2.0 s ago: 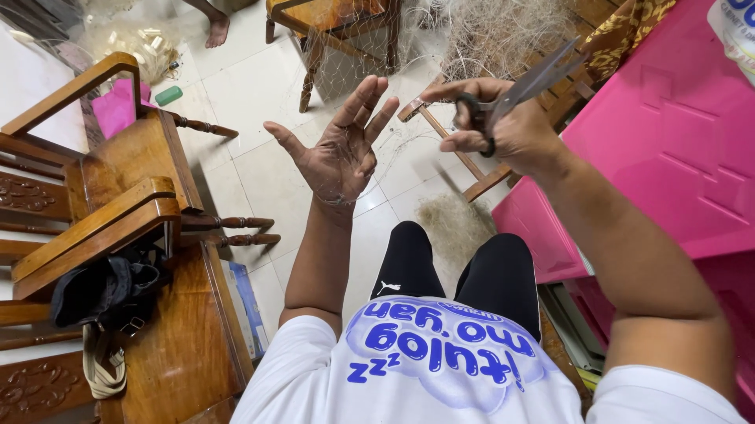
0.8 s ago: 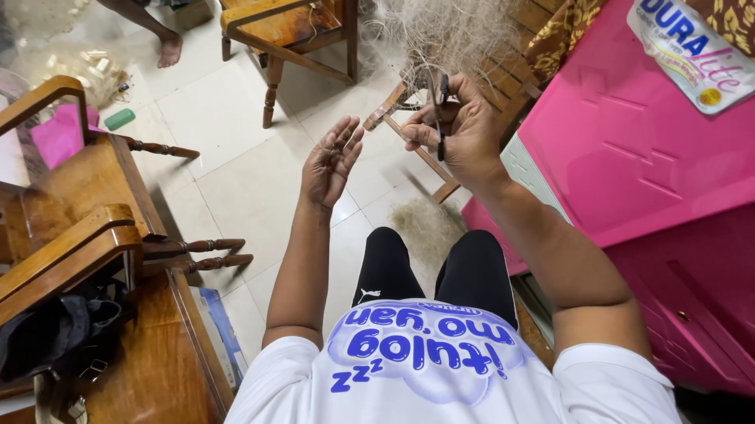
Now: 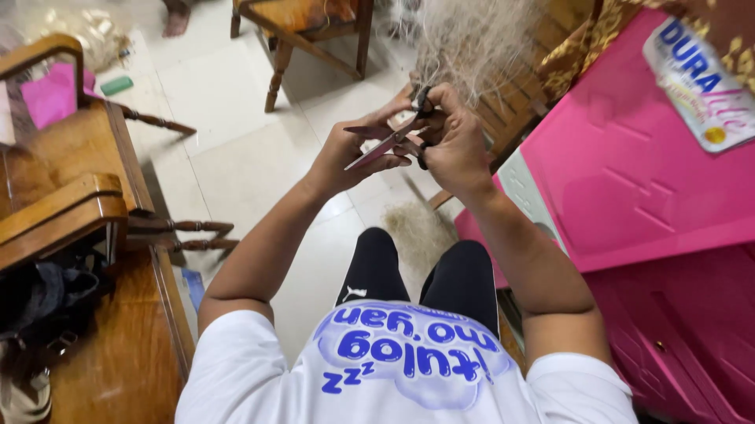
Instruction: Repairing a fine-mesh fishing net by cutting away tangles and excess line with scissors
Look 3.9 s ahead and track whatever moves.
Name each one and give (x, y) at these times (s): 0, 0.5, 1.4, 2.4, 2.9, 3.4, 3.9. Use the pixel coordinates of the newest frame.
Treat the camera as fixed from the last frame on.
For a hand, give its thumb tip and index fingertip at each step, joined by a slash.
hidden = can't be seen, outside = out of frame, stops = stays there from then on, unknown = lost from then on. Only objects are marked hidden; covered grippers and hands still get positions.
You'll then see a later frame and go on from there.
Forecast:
black-handled scissors: (399, 134) (441, 101) (489, 60) (534, 93) (550, 109) (542, 124) (537, 125)
fine-mesh fishing net: (470, 45) (474, 17) outside (486, 35) (495, 43) (496, 54) (486, 59)
left hand: (416, 166)/(413, 109) (393, 122)/(392, 122) (414, 56)/(420, 67) (451, 103)/(452, 106) (458, 110)/(464, 109) (457, 135)/(458, 137) (469, 155)/(467, 147)
right hand: (393, 134)/(418, 110) (401, 139)/(428, 96) (445, 79)/(487, 35) (475, 105)/(515, 84) (493, 119)/(533, 98) (489, 135)/(528, 114) (484, 136)/(519, 120)

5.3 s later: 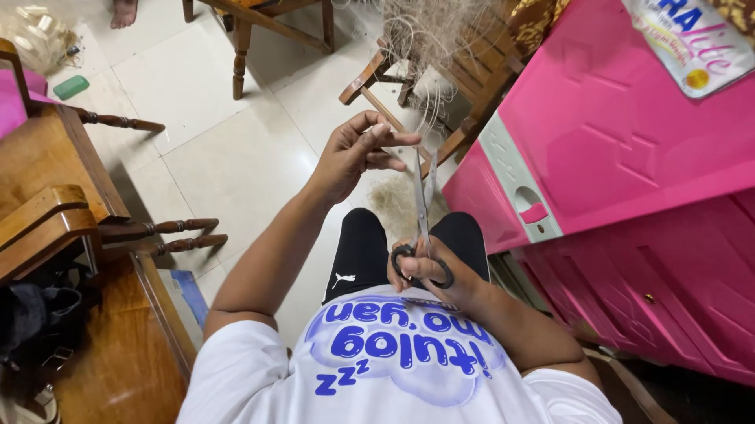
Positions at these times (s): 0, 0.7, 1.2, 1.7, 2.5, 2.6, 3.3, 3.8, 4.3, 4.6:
black-handled scissors: (423, 224) (436, 174) (456, 191) (465, 213) (385, 240) (381, 241) (351, 227) (351, 225) (359, 221) (373, 180)
fine-mesh fishing net: (436, 35) (425, 52) (425, 81) (437, 102) (396, 82) (400, 73) (401, 59) (410, 59) (407, 58) (418, 38)
left hand: (386, 125)/(390, 127) (383, 177)/(386, 133) (391, 181)/(405, 151) (402, 192)/(405, 184) (340, 188)/(338, 190) (326, 189)/(325, 191) (303, 189)/(300, 192) (311, 192)/(308, 193) (311, 189)/(308, 190) (302, 184)/(301, 185)
right hand: (405, 266)/(406, 276) (389, 170)/(431, 159) (412, 179)/(443, 174) (416, 198)/(444, 198) (381, 273)/(391, 256) (377, 280)/(391, 270) (349, 264)/(375, 263) (343, 254)/(374, 253) (352, 249)/(384, 244) (350, 212)/(368, 202)

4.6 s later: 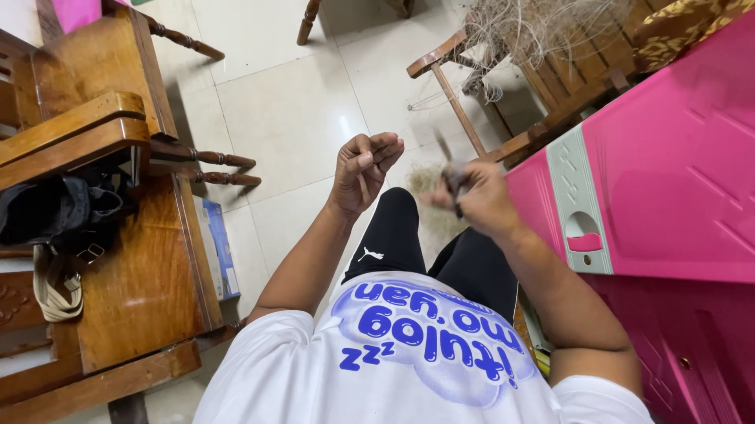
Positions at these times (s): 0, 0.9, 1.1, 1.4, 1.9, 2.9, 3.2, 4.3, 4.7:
black-handled scissors: (451, 174) (427, 131) (499, 63) (564, 46) (571, 39) (619, 23) (614, 36) (562, 62) (558, 56)
fine-mesh fishing net: (549, 29) outside outside outside outside outside outside outside outside
left hand: (371, 157)/(368, 158) (386, 136)/(385, 137) (397, 119)/(395, 121) (419, 123)/(417, 121) (506, 75)/(531, 20) (492, 80)/(516, 66) (523, 70)/(552, 51) (518, 75)/(526, 57) (516, 72)/(517, 63)
right hand: (416, 202)/(438, 195) (421, 124)/(425, 114) (456, 79)/(462, 69) (508, 62)/(520, 52) (520, 56)/(529, 36) (559, 44)/(561, 49) (561, 50)/(560, 53) (523, 72)/(539, 53) (525, 66)/(546, 48)

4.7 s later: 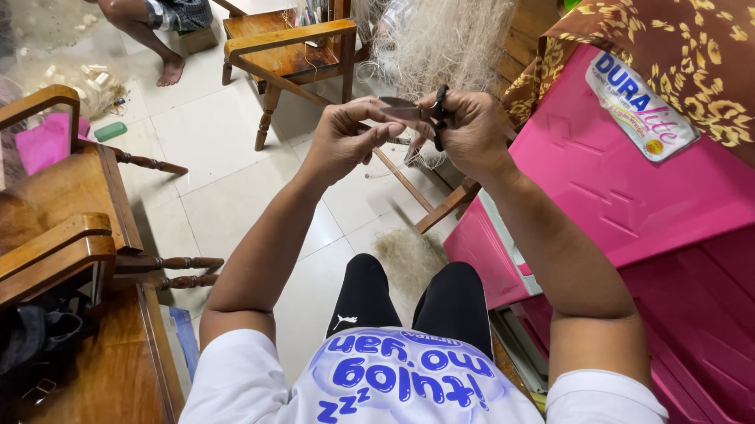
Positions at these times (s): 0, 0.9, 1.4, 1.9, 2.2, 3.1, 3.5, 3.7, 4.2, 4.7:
black-handled scissors: (423, 113) (435, 176) (427, 152) (427, 143) (423, 145) (431, 140) (430, 141) (430, 145) (434, 157) (428, 155)
fine-mesh fishing net: (451, 53) (441, 56) (435, 59) (435, 62) (435, 63) (432, 63) (433, 65) stops
left hand: (398, 127)/(399, 122) (357, 106)/(357, 105) (356, 105)/(357, 106) (362, 111)/(361, 114) (364, 114)/(364, 115) (364, 113)/(364, 113) (368, 116)/(368, 116) (365, 117)/(365, 116) (354, 117)/(353, 118) (353, 119)/(353, 120)
right hand: (405, 123)/(415, 110) (461, 196)/(475, 172) (465, 171)/(481, 162) (469, 169)/(478, 159) (462, 167)/(474, 160) (474, 162)/(486, 151) (471, 160)/(484, 152) (475, 160)/(484, 155) (474, 185)/(484, 176) (469, 173)/(479, 174)

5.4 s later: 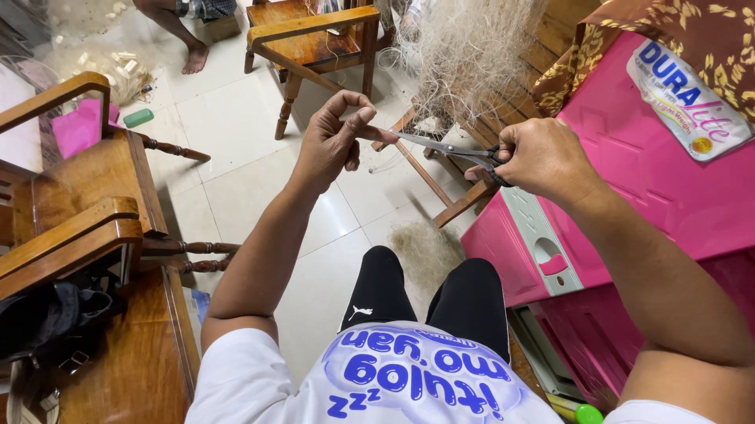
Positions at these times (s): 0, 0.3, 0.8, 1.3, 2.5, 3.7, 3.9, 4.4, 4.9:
black-handled scissors: (452, 150) (463, 143) (454, 138) (448, 133) (453, 154) (442, 156) stops
left hand: (371, 109)/(371, 109) (363, 109)/(364, 109) (360, 120)/(363, 117) (362, 130)/(365, 127) (341, 133)/(345, 136) (347, 144)/(351, 146) stops
right hand: (495, 173)/(507, 169) (502, 170)/(515, 159) (495, 160)/(507, 147) (490, 145)/(505, 137) (483, 189)/(506, 174) (480, 180)/(495, 168) (483, 177)/(496, 168) (489, 164)/(504, 155) (488, 161)/(501, 153)

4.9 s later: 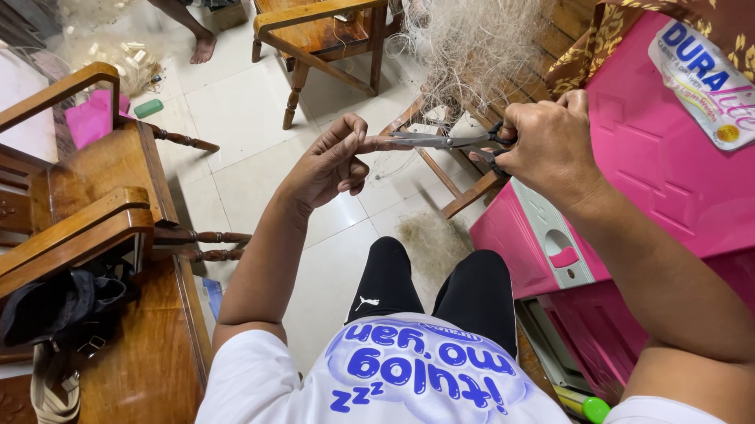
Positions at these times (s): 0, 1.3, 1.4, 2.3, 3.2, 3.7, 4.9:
black-handled scissors: (452, 141) (465, 124) (462, 129) (453, 146) (448, 140) (454, 135) (461, 131)
left hand: (355, 136)/(360, 136) (354, 137)/(357, 120) (359, 136)/(362, 116) (366, 120)/(368, 120) (388, 128)/(390, 123) (378, 121)/(382, 118) (368, 120)/(373, 119)

